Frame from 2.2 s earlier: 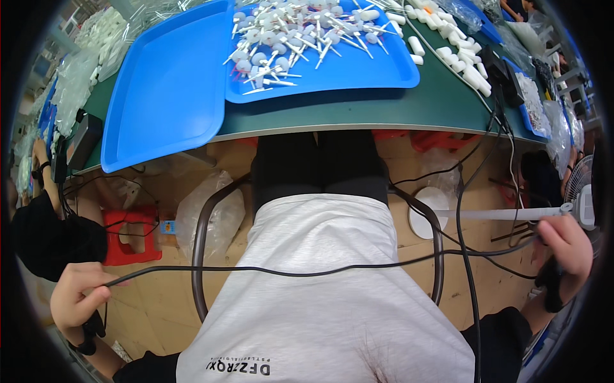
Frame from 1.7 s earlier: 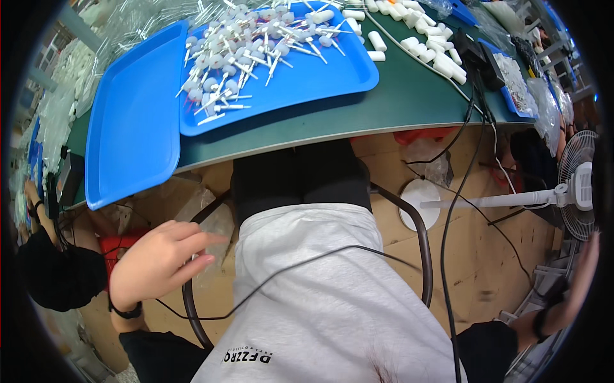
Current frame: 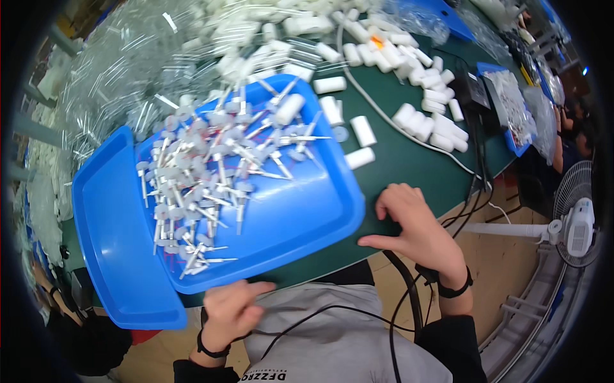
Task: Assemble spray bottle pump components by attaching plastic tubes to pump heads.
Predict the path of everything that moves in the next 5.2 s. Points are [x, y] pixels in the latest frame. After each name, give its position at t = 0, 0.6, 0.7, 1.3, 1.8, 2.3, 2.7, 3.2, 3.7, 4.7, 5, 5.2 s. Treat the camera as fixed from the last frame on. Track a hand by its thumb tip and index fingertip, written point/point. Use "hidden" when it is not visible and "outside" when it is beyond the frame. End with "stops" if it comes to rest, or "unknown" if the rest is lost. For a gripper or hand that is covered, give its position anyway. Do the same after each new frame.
white foam cylinder: [441, 143] [441, 147] [450, 147] [257, 298] [252, 300] [266, 301] [275, 312] [278, 315] [325, 272] [337, 296] [322, 338] [332, 364]
gray-capped pump head with stem: [340, 133] [340, 133] [340, 133] [340, 133] [299, 111] [300, 281] [294, 272] [301, 273] [365, 208] [384, 230] [395, 255] [438, 244]
clear plastic tube: hidden hidden hidden hidden hidden hidden hidden hidden hidden hidden [236, 342] [243, 328]
left hand: [269, 299]/[267, 288] [247, 280]/[250, 283] [254, 281]/[258, 283] [274, 302]/[266, 272] [269, 301]/[256, 265] [286, 303]/[271, 259] [281, 303]/[279, 263] [294, 311]/[273, 286] [238, 251]/[230, 219] [103, 143]/[103, 117] [242, 351]/[223, 324] [247, 340]/[243, 306]
right hand: [364, 243]/[389, 220] [447, 153]/[450, 143] [452, 154]/[457, 143] [306, 275]/[299, 251] [302, 139]/[293, 118] [295, 304]/[268, 289] [286, 293]/[266, 276] [301, 292]/[280, 282] [336, 267]/[329, 239] [356, 285]/[342, 246] [344, 322]/[336, 288] [367, 345]/[357, 292]

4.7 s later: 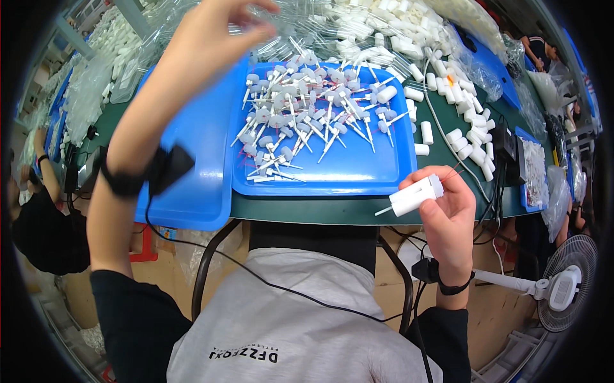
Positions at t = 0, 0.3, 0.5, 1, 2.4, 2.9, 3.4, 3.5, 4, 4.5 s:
white foam cylinder: [413, 196] [416, 199] [444, 184] [376, 213] [347, 207] [362, 206] [356, 208] [346, 217] [340, 232] [345, 237]
gray-capped pump head with stem: [435, 187] [445, 193] [477, 177] [415, 212] [372, 196] [376, 195] [365, 202] [361, 208] [350, 230] [350, 225]
clear plastic tube: hidden [322, 213] [325, 210] [327, 219] [322, 222] [356, 216] [354, 213] [340, 226] [335, 240] [342, 241]
left hand: [269, 33]/[274, 19] [318, 229]/[325, 187] [320, 225]/[340, 185] [348, 242]/[354, 202] [352, 226]/[355, 196] [353, 200]/[374, 206] [347, 199]/[369, 206] [343, 196]/[370, 208] [349, 216]/[364, 229] [351, 211]/[368, 224]
right hand: [419, 203]/[416, 172] [417, 214]/[423, 177] [449, 202]/[449, 157] [374, 233]/[384, 189] unknown

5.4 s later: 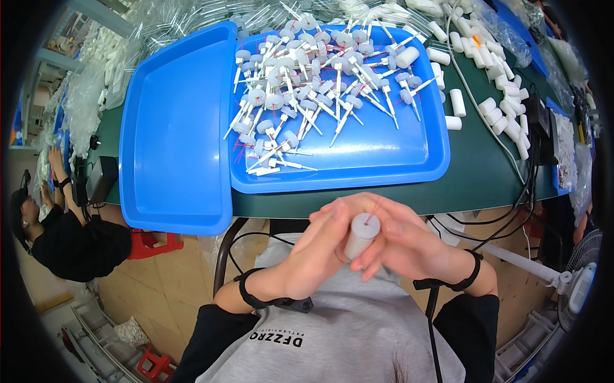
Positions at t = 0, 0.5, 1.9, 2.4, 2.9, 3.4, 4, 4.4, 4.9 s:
white foam cylinder: [359, 241] [359, 244] [354, 231] [349, 239] [350, 236] [340, 239] [349, 233] stops
gray-capped pump head with stem: [366, 226] [364, 237] [353, 223] [350, 231] [350, 228] [340, 229] [349, 227] stops
clear plastic tube: [355, 248] [356, 248] [354, 233] [349, 242] [350, 238] [341, 243] [349, 235] [340, 238] [345, 235]
left hand: [348, 199]/[386, 234] [399, 247]/[386, 240] [363, 224]/[364, 242] [343, 232]/[360, 229] [354, 229]/[362, 245] [351, 233]/[349, 250] [365, 227]/[359, 244] [344, 235]/[364, 234] [350, 231]/[359, 238]
right hand: [379, 218]/[333, 210] [363, 239]/[315, 213] [340, 242]/[345, 224] [332, 259]/[332, 241] [335, 255]/[335, 222] [329, 257]/[332, 234] [330, 240]/[330, 230] [329, 252]/[330, 239] [329, 236]/[324, 241]

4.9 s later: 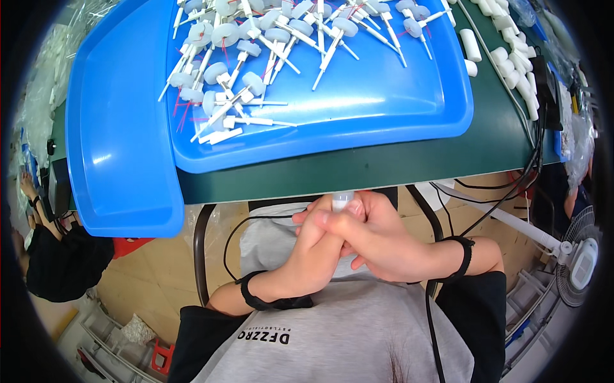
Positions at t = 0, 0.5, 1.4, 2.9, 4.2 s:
white foam cylinder: [341, 204] [143, 170] [90, 96] stops
gray-capped pump head with stem: [342, 195] [131, 151] [85, 92] stops
clear plastic tube: [340, 207] [148, 179] [92, 98] stops
white foam cylinder: hidden hidden outside [324, 152] [366, 181]
gray-capped pump head with stem: hidden hidden hidden [401, 157] [383, 148]
left hand: [348, 203]/[360, 211] [100, 219]/[153, 155] [299, 181]/[327, 180] [332, 162]/[316, 97] [360, 180]/[337, 149]
right hand: [322, 213]/[315, 217] [370, 294]/[346, 247] outside [411, 189]/[380, 135] [404, 178]/[396, 97]

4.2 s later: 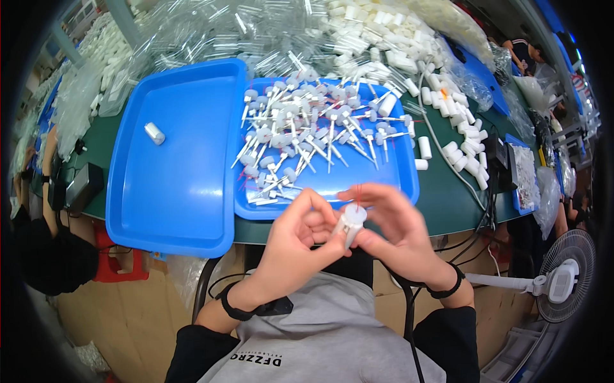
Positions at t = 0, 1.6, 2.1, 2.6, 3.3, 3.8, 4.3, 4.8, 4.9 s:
white foam cylinder: [346, 230] [361, 234] [370, 261] [358, 248] [360, 247] [373, 243] [351, 249] [355, 253] [357, 252]
gray-capped pump head with stem: [355, 214] [376, 213] [385, 239] [359, 223] [369, 234] [398, 233] [366, 248] [368, 244] [369, 243]
clear plastic tube: hidden [331, 229] hidden hidden hidden [334, 255] [333, 255] [339, 261] [340, 264]
left hand: [343, 230]/[332, 215] [326, 224]/[344, 197] [334, 254]/[349, 237] [356, 259]/[361, 230] [351, 257]/[357, 229] [350, 270]/[343, 241] [350, 262]/[337, 242] [348, 271]/[352, 249] [345, 263]/[353, 252]
right hand: [365, 227]/[362, 190] [367, 234]/[351, 210] [373, 264]/[351, 235] [358, 247]/[361, 203] [354, 264]/[344, 228] [369, 264]/[379, 223] [339, 262]/[346, 236] [345, 278]/[343, 246] [346, 272]/[345, 242]

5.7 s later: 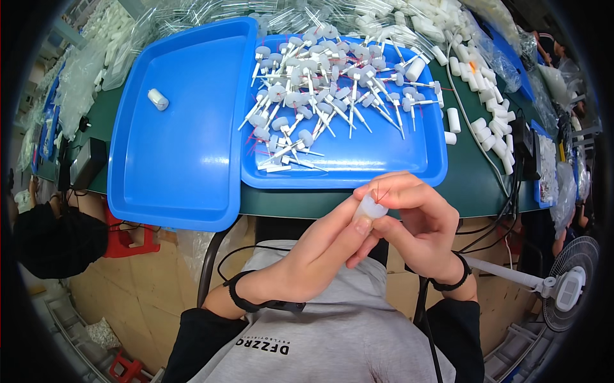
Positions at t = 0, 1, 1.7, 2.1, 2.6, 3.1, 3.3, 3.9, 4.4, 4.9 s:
white foam cylinder: [366, 217] [330, 249] [332, 233] [333, 233] [321, 242] [330, 235] [330, 235] [328, 235] [328, 232] [324, 241]
gray-capped pump head with stem: [373, 206] [334, 234] [332, 225] [334, 226] [321, 230] [328, 229] [329, 229] [327, 225] [329, 225] [323, 230]
clear plastic tube: [362, 226] [327, 257] [331, 236] [334, 236] [321, 246] [330, 237] [331, 237] [328, 239] [328, 235] [323, 245]
left hand: [364, 219]/[386, 213] [330, 232]/[351, 239] [342, 232]/[342, 246] [345, 226]/[350, 238] [329, 238]/[340, 238] [343, 233]/[345, 248] [341, 230]/[345, 241] [333, 235]/[339, 241] [336, 230]/[343, 240] [337, 241]/[339, 240]
right hand: [372, 223]/[375, 195] [338, 273]/[349, 224] [315, 254]/[319, 231] [318, 243]/[321, 223] [314, 264]/[313, 237] [319, 243]/[318, 229] [323, 242]/[319, 228] [314, 248]/[311, 235] [313, 241]/[314, 231] [309, 250]/[310, 231]

